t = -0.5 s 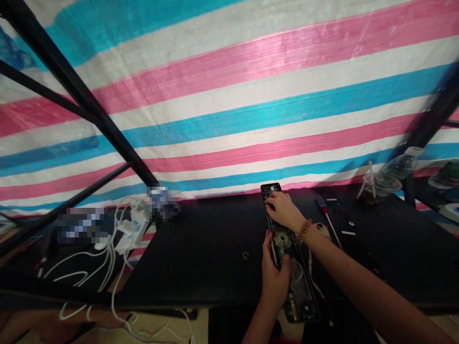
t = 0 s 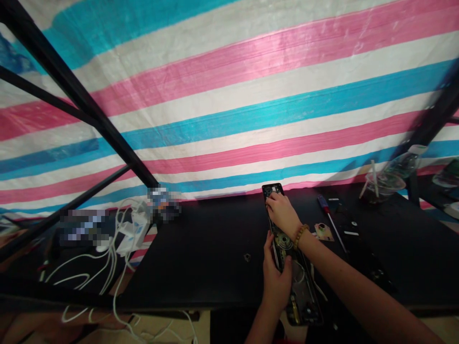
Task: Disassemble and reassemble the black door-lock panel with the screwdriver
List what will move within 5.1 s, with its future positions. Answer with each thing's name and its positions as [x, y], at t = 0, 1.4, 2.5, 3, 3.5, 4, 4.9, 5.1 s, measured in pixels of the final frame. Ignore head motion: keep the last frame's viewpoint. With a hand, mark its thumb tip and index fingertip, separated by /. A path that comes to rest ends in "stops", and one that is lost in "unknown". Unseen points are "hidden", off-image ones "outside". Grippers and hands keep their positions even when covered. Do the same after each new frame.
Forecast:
left hand: [287, 256]/[273, 236] [276, 250]/[271, 237] stops
right hand: [267, 205]/[266, 208] [269, 203]/[265, 199] [273, 216]/[268, 215] [277, 227]/[273, 225] [275, 222]/[272, 225] [259, 216]/[258, 217] [285, 219]/[280, 203] [288, 221]/[282, 205]

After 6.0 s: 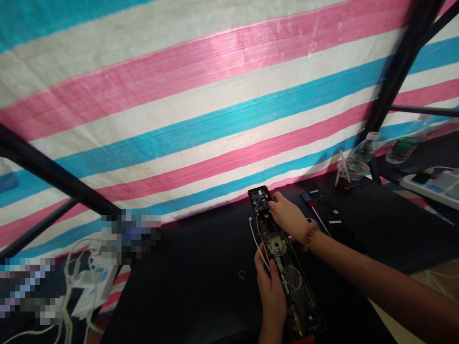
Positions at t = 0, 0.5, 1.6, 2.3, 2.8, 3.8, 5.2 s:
left hand: [269, 258]/[264, 245] [270, 259]/[263, 247] [271, 257]/[262, 244] [273, 256]/[262, 245] [272, 258]/[265, 247] [247, 201]/[255, 206] [251, 208]/[249, 205]

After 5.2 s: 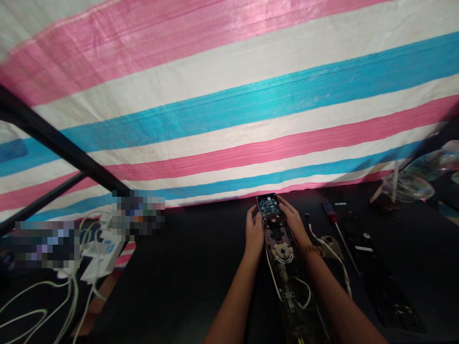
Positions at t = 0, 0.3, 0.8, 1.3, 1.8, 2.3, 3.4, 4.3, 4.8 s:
black door-lock panel: [285, 260] [284, 259] [284, 259] [285, 262] [286, 266] [286, 272] [284, 260] stops
right hand: [279, 203]/[276, 197] [278, 204]/[276, 197] [277, 206]/[275, 202] [280, 206]/[276, 200] [281, 203]/[275, 209] [283, 204]/[273, 205] [278, 208]/[273, 201] [278, 206]/[275, 203] [280, 203]/[276, 196]

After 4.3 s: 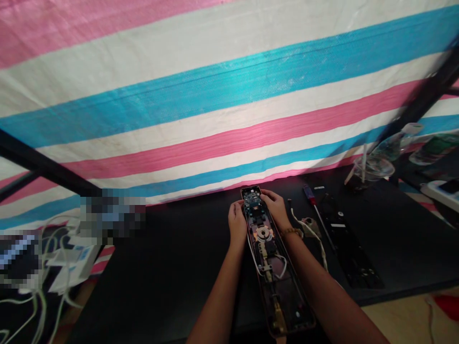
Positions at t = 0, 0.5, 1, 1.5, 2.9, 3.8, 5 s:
black door-lock panel: [267, 244] [268, 246] [270, 251] [269, 254] [270, 248] [268, 245] [267, 244]

